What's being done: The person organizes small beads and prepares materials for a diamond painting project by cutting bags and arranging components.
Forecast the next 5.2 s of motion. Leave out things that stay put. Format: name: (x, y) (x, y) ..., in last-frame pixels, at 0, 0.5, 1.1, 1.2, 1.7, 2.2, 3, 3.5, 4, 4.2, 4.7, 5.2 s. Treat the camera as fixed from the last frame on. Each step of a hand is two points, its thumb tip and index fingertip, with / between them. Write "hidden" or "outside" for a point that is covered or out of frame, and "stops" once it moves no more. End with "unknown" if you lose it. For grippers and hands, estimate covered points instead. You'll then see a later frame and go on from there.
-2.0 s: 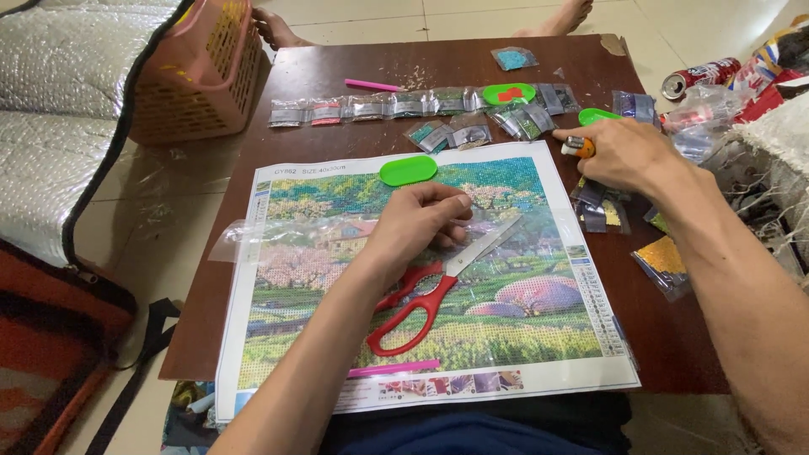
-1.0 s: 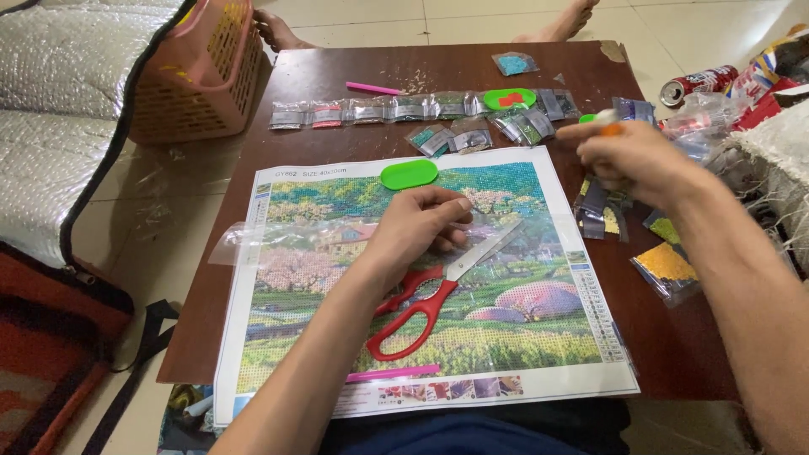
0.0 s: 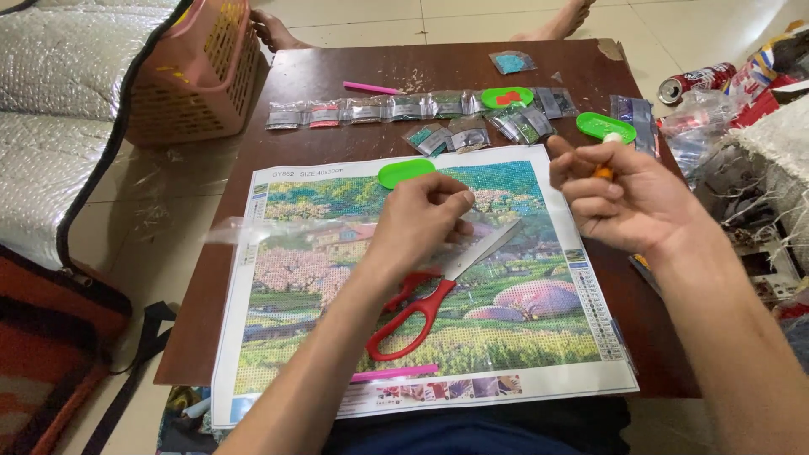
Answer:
orange lighter: (605, 167) (553, 206) (537, 215) (533, 216) (550, 164) (559, 136) (583, 155) stops
small bag of green beads: (531, 121) (531, 121) (531, 121) (531, 121) (531, 121) (531, 121) (531, 121) (538, 112) (555, 98) (593, 105) (627, 252) (624, 233)
left hand: (466, 199)/(468, 202) (489, 199)/(491, 179) (475, 203)/(479, 197) (473, 204)/(474, 198) (413, 201)/(409, 206) (413, 208)/(404, 210) stops
right hand: (589, 154)/(561, 141) (529, 194)/(514, 193) (518, 198)/(502, 200) (516, 197)/(500, 201) (585, 120)/(596, 146) (558, 140)/(576, 132) (554, 130)/(569, 104) (549, 132)/(568, 85) (576, 100)/(582, 93) (622, 98)/(624, 98) (645, 244)/(644, 235) (645, 222)/(653, 205)

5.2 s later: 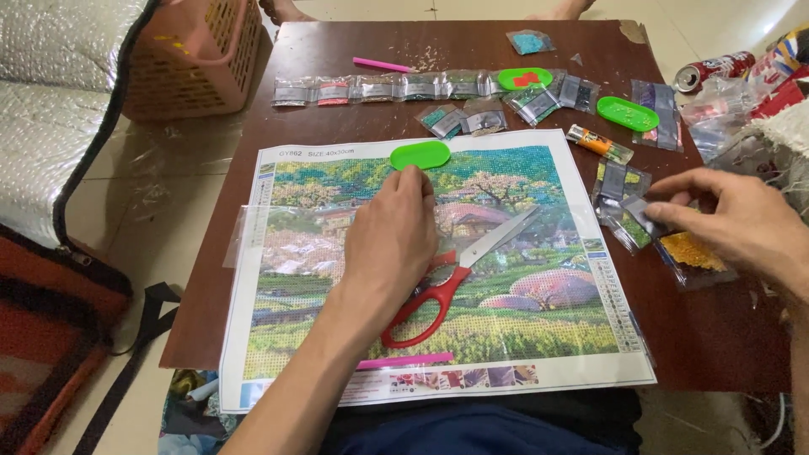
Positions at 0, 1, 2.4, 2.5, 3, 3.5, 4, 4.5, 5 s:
left hand: (426, 199)/(418, 197) (321, 225)/(325, 220) (359, 183)/(364, 177) (410, 202)/(415, 198) (458, 220)/(457, 221) (462, 234)/(464, 231) (483, 227)/(473, 226) (489, 192)/(469, 198) (427, 75)/(420, 78)
right hand: (658, 214)/(665, 197) (440, 234)/(448, 230) (443, 243)/(443, 240) (445, 234)/(443, 226) (478, 227)/(460, 215) (481, 237)/(468, 229) (503, 229)/(484, 221) (497, 193)/(488, 193) (496, 141)/(489, 146)

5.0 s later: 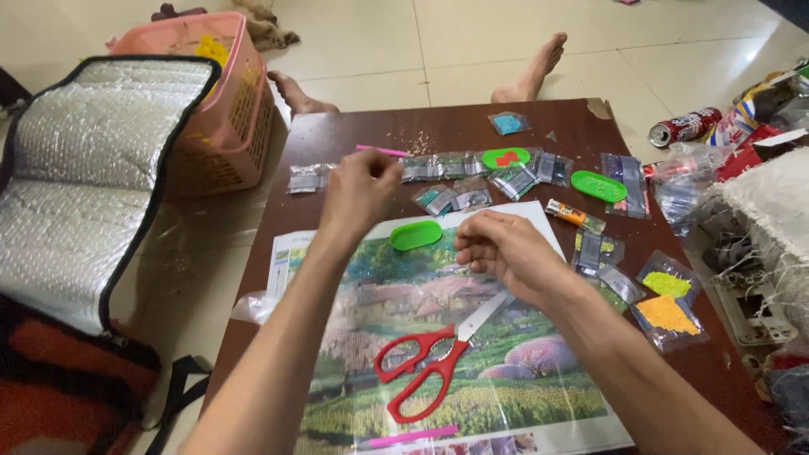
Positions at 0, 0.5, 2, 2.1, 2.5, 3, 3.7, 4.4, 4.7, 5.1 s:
pink applicator pen: (383, 150) (388, 143) (366, 306) (366, 311) (340, 291) (348, 266) (351, 289) (356, 293) (342, 287) (276, 283)
left hand: (402, 170)/(397, 170) (374, 157)/(386, 136) (370, 330)/(379, 300) (367, 330)/(376, 302) (344, 283)/(356, 283) (349, 258)/(354, 259) (351, 275)/(367, 286) (356, 281)/(373, 292) (339, 273)/(356, 284) (257, 273)/(280, 275)
right hand: (465, 228)/(459, 232) (459, 221)/(454, 226) (455, 294)/(450, 300) (455, 294)/(448, 295) (443, 304)/(439, 306) (443, 304)/(439, 309) (422, 290)/(415, 289) (426, 281)/(417, 290) (423, 280)/(419, 293) (420, 282)/(420, 293)

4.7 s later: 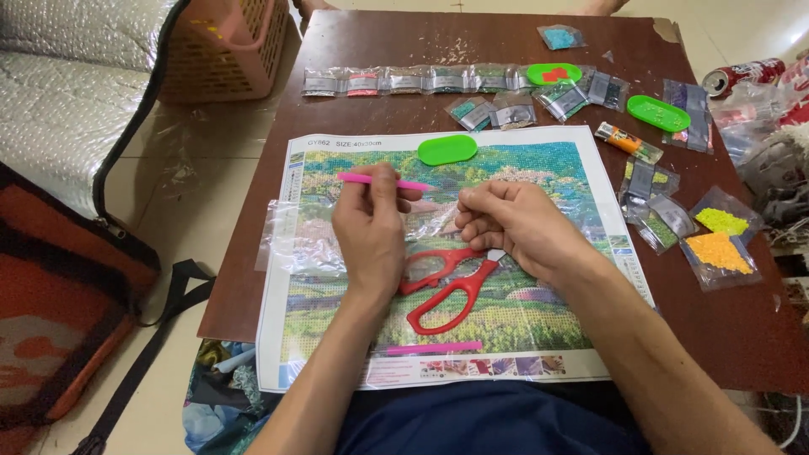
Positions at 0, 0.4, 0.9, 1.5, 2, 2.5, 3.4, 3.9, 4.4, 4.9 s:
pink applicator pen: (386, 181) (310, 176) (295, 189) (299, 190) (301, 190) (302, 191) (349, 195) stops
left hand: (384, 163)/(400, 180) (291, 161)/(315, 169) (280, 173)/(305, 184) (286, 174)/(309, 185) (288, 174)/(312, 185) (290, 173)/(314, 185) (351, 178)/(369, 197) (353, 178)/(370, 197) (355, 179)/(370, 198) (348, 179)/(366, 197)
right hand: (467, 193)/(460, 208) (464, 195)/(461, 209) (463, 189)/(459, 196) (428, 199)/(425, 193) (424, 206)/(420, 196) (432, 207)/(428, 198) (413, 212)/(438, 201) stops

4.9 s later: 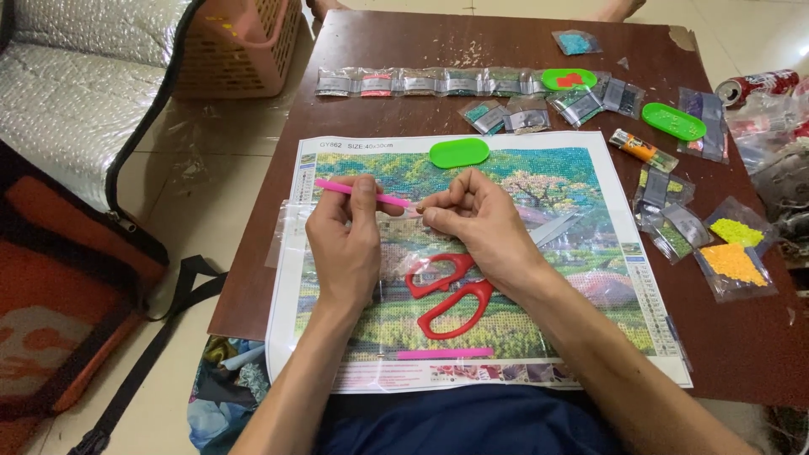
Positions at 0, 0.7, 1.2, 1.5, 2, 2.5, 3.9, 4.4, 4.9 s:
pink applicator pen: (364, 193) (365, 193) (340, 185) (342, 188) (345, 184) (349, 187) (387, 197) stops
left hand: (364, 178)/(382, 195) (362, 176)/(380, 196) (337, 169)/(356, 185) (339, 171)/(360, 187) (341, 165)/(362, 182) (348, 167)/(369, 186) (400, 181)/(403, 199) stops
right hand: (425, 214)/(451, 202) (426, 215)/(452, 200) (438, 241)/(436, 241) (423, 262)/(416, 245) (420, 248)/(410, 227) (425, 223)/(422, 219) (439, 229)/(435, 229) stops

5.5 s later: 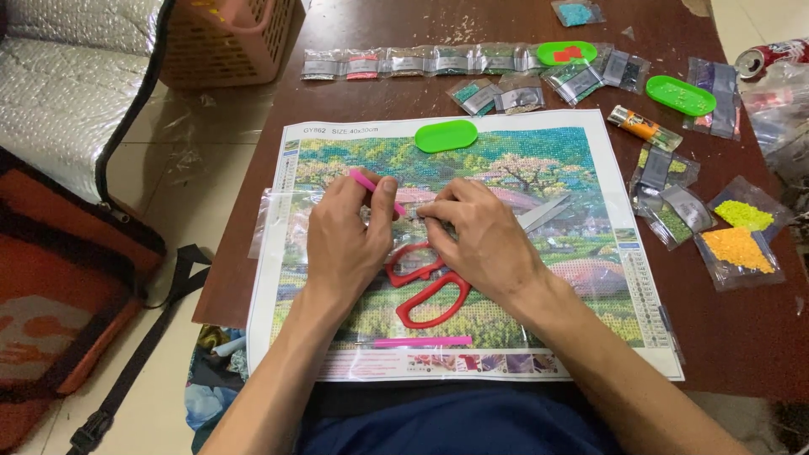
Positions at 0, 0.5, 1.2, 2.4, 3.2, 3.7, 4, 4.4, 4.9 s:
pink applicator pen: (378, 192) (378, 193) (331, 175) (317, 172) (321, 175) (315, 173) (305, 169) (303, 172) (286, 166)
left hand: (390, 180)/(393, 200) (391, 181)/(392, 197) (330, 156)/(349, 177) (318, 153)/(337, 176) (322, 154)/(338, 177) (319, 154)/(336, 175) (305, 149)/(324, 171) (304, 153)/(323, 174) (284, 147)/(305, 167)
right hand: (430, 219)/(424, 219) (428, 219)/(424, 219) (413, 230)/(425, 220) (417, 223)/(427, 226) (414, 224)/(422, 230) stops

